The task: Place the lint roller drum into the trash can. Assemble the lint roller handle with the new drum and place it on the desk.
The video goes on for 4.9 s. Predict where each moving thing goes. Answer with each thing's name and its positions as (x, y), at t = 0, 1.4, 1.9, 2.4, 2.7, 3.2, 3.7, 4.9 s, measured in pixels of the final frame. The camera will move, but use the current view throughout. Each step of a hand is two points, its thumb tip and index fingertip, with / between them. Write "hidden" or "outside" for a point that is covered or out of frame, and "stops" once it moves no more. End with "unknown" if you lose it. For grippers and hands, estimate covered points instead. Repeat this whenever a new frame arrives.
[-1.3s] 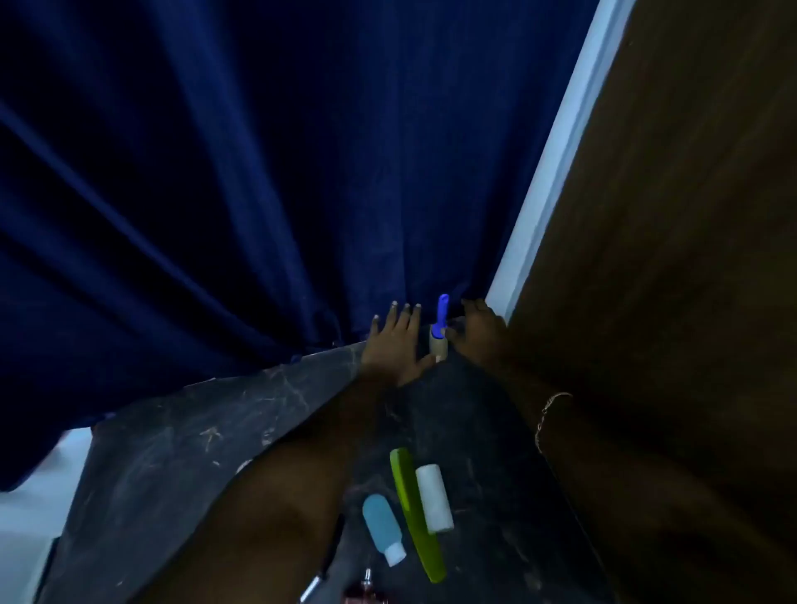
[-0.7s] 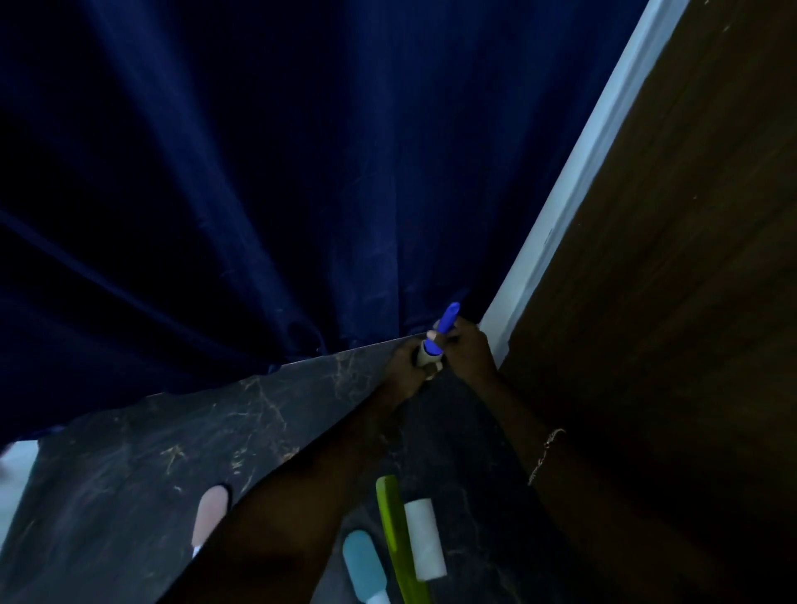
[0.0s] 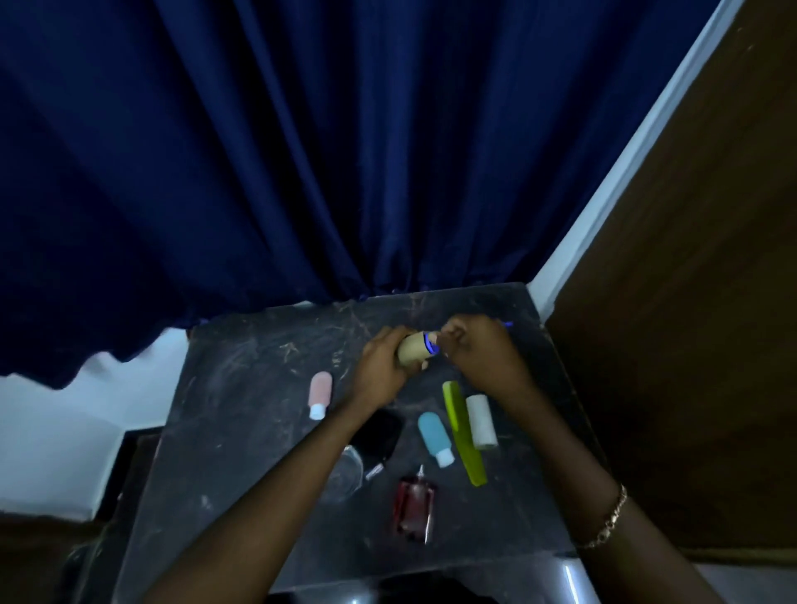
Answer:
blue lint roller handle: (448, 339) outside outside outside outside outside outside (336, 475)
used brown lint roller drum: (413, 347) outside outside outside outside outside outside hidden
left hand: (425, 368)/(417, 340) outside outside outside outside outside outside (283, 499)/(265, 460)
right hand: (444, 339)/(449, 350) outside outside outside outside outside outside (333, 498)/(337, 473)

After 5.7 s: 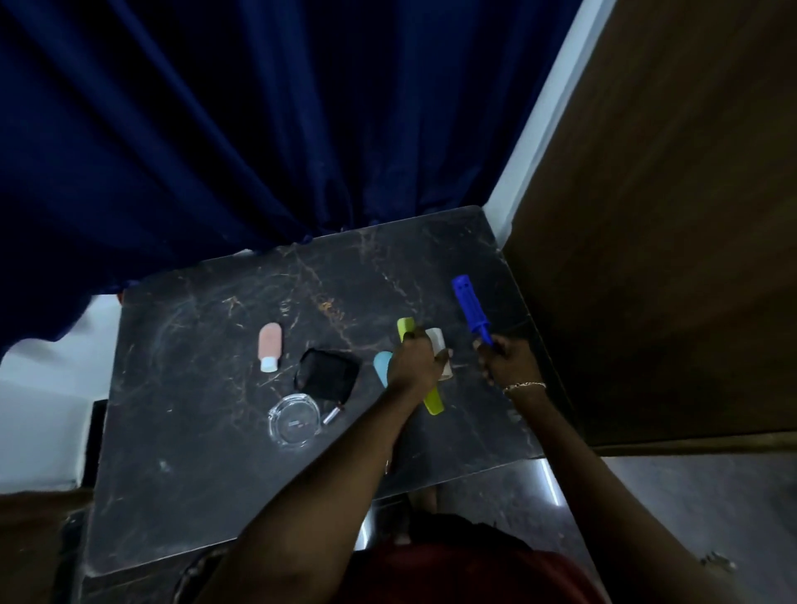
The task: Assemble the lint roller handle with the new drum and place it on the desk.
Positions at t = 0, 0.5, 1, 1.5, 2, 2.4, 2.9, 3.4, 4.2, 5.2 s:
blue lint roller handle: (483, 331) (503, 343) (499, 326) (465, 307) (448, 299) (444, 296) (440, 294) (445, 286) (453, 242) (407, 287)
new white lint roller drum: (438, 349) (445, 337) (426, 309) (382, 292) (409, 295) (414, 293) (415, 288) (419, 272) (432, 224) (381, 282)
left hand: (448, 349)/(423, 339) (455, 348)/(436, 342) (427, 335)/(418, 305) (366, 307)/(377, 271) (393, 305)/(407, 273) (395, 303)/(409, 273) (391, 292)/(411, 267) (395, 277)/(418, 249) (395, 284)/(395, 244) (366, 306)/(346, 259)
right hand: (477, 344)/(477, 353) (498, 353)/(500, 364) (512, 342)/(501, 336) (479, 311)/(485, 320) (459, 304)/(465, 313) (454, 301)/(458, 306) (449, 306)/(458, 313) (445, 289)/(446, 301) (453, 249)/(458, 245) (410, 296)/(414, 294)

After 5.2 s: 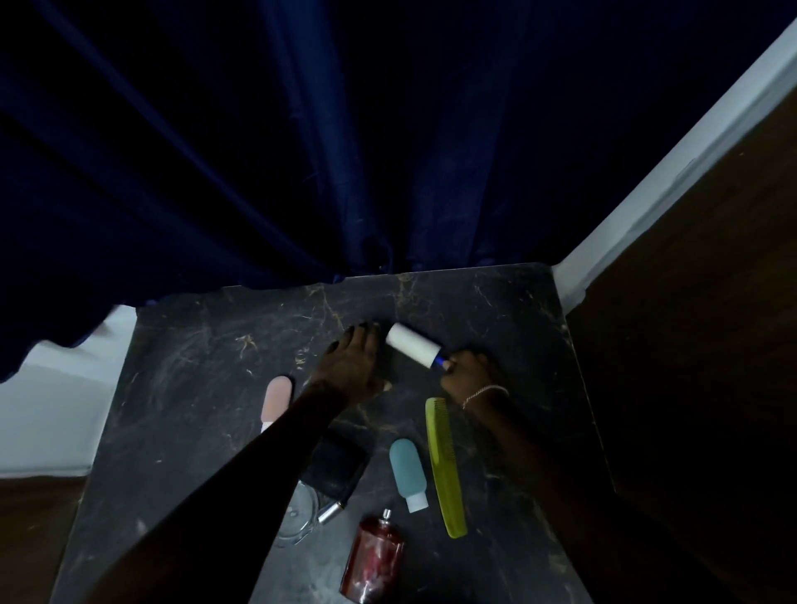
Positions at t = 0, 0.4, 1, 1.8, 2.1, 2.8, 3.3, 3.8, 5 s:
blue lint roller handle: (443, 362) (498, 303) (459, 340) (446, 355) (500, 313) (456, 343) (486, 326) (455, 340) (516, 270)
new white lint roller drum: (413, 345) (475, 281) (433, 320) (421, 333) (483, 285) (436, 314) (469, 297) (434, 312) (496, 294)
left hand: (390, 383)/(375, 320) (402, 407)/(393, 331) (394, 414)/(386, 346) (397, 413)/(385, 348) (395, 412)/(387, 347) (395, 413)/(386, 347) (395, 410)/(386, 348) (395, 412)/(386, 347) (501, 303)/(498, 278)
right hand: (444, 377)/(450, 371) (497, 305)/(509, 307) (457, 354)/(466, 349) (444, 370)/(452, 365) (491, 331)/(508, 333) (444, 359)/(460, 359) (474, 346)/(493, 344) (446, 355)/(460, 352) (525, 268)/(523, 257)

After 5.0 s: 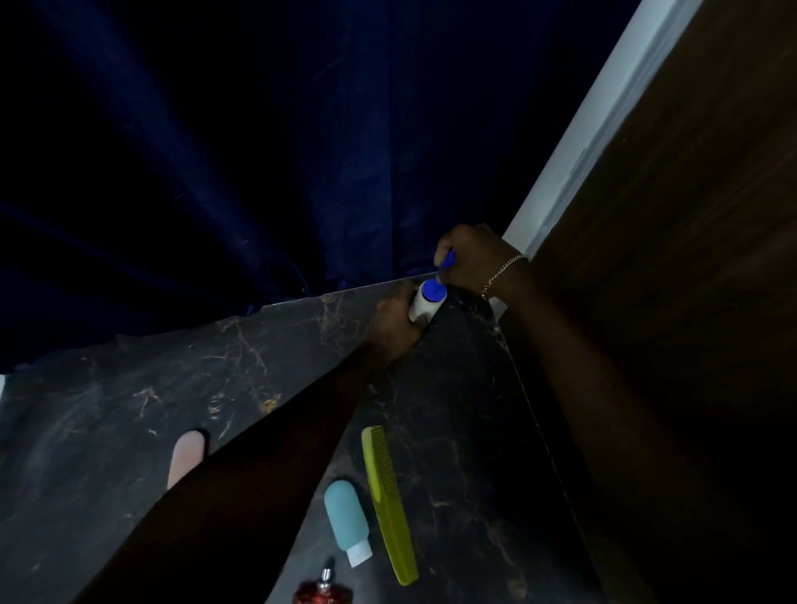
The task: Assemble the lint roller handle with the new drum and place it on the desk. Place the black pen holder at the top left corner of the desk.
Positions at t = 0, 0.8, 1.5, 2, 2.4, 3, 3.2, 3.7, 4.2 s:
blue lint roller handle: (440, 278) (428, 267) stops
black mesh pen holder: (264, 533) (264, 533) (264, 533) (264, 533) (264, 533) (231, 535) (229, 523) (48, 574) outside
left hand: (427, 314)/(422, 288) (431, 300)/(418, 283) (423, 307)/(395, 265) (336, 403)/(309, 341) (211, 568)/(150, 516) (209, 596)/(153, 551) (175, 603)/(141, 540) outside/(40, 560) outside
right hand: (442, 275)/(440, 264) (428, 260)/(429, 251) (428, 267)/(440, 221) (389, 353)/(412, 283) (271, 496)/(283, 421) (222, 590)/(236, 494) (213, 578)/(237, 486) outside/(37, 534) outside

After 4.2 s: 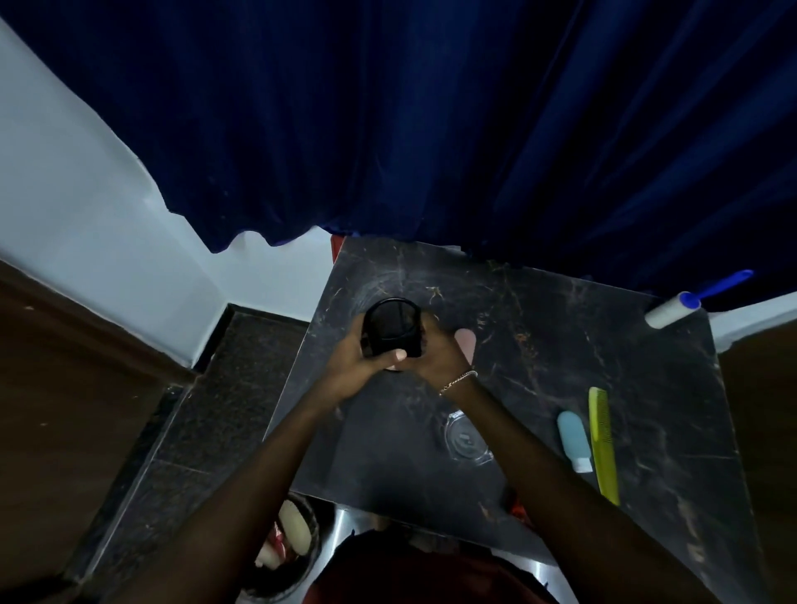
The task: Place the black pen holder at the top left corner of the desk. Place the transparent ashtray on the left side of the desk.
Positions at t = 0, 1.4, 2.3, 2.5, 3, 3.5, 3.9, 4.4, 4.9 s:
black mesh pen holder: (392, 330) (370, 250) stops
transparent glass ashtray: (468, 437) (468, 437) (468, 437) (468, 437) (467, 434) (459, 432) (442, 417) (399, 367) (366, 312)
silver perfume cap: (506, 449) (506, 449) (506, 449) hidden hidden hidden hidden (500, 417) (478, 383)
left hand: (406, 354)/(383, 313) (373, 269)/(355, 229) (410, 348)/(392, 308) (449, 398)/(437, 350) (464, 437)/(444, 413) (454, 439)/(441, 431) (428, 430)/(427, 420) (379, 372)/(380, 362) (349, 316)/(345, 306)
right hand: (386, 366)/(399, 318) (368, 265)/(383, 240) (426, 336)/(450, 299) (457, 381)/(477, 345) (493, 421)/(487, 401) (493, 422)/(485, 411) (478, 409)/(466, 407) (429, 360)/(419, 360) (390, 311)/(384, 308)

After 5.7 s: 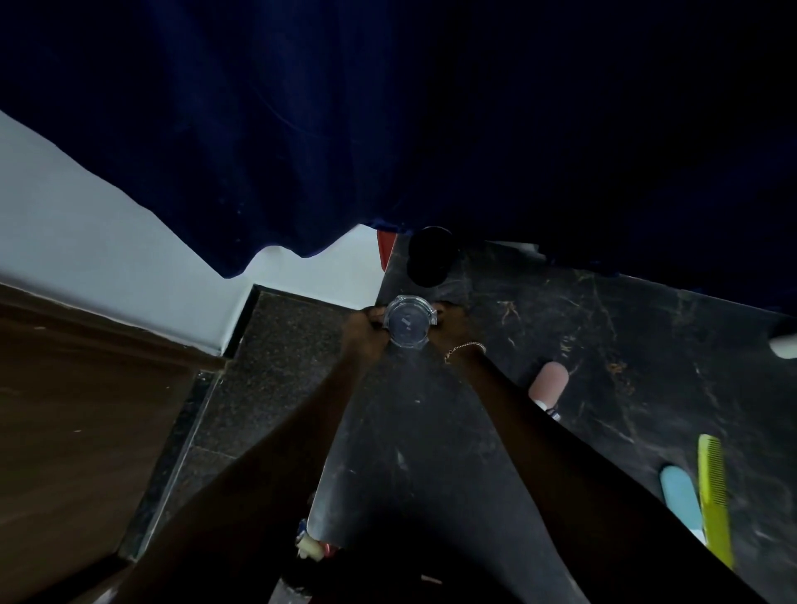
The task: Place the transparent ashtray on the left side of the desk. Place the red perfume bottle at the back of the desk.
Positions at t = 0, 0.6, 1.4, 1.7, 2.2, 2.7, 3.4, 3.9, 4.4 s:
red perfume bottle: (631, 579) (631, 579) (631, 579) (631, 579) (632, 570) (629, 564) (623, 557) (528, 479) (473, 466)
left hand: (389, 329)/(388, 322) (388, 336)/(393, 324) (399, 350)/(375, 328) (455, 409)/(427, 371) (622, 551)/(592, 506) (652, 581)/(627, 563) (672, 597)/(650, 567) (566, 509)/(554, 482) (504, 490)/(492, 464)
right hand: (434, 327)/(428, 321) (435, 330)/(428, 321) (446, 357)/(456, 326) (518, 429)/(524, 397) (648, 568)/(663, 547) (671, 588)/(668, 595) outside/(673, 591) (595, 475)/(590, 462) (549, 437)/(565, 417)

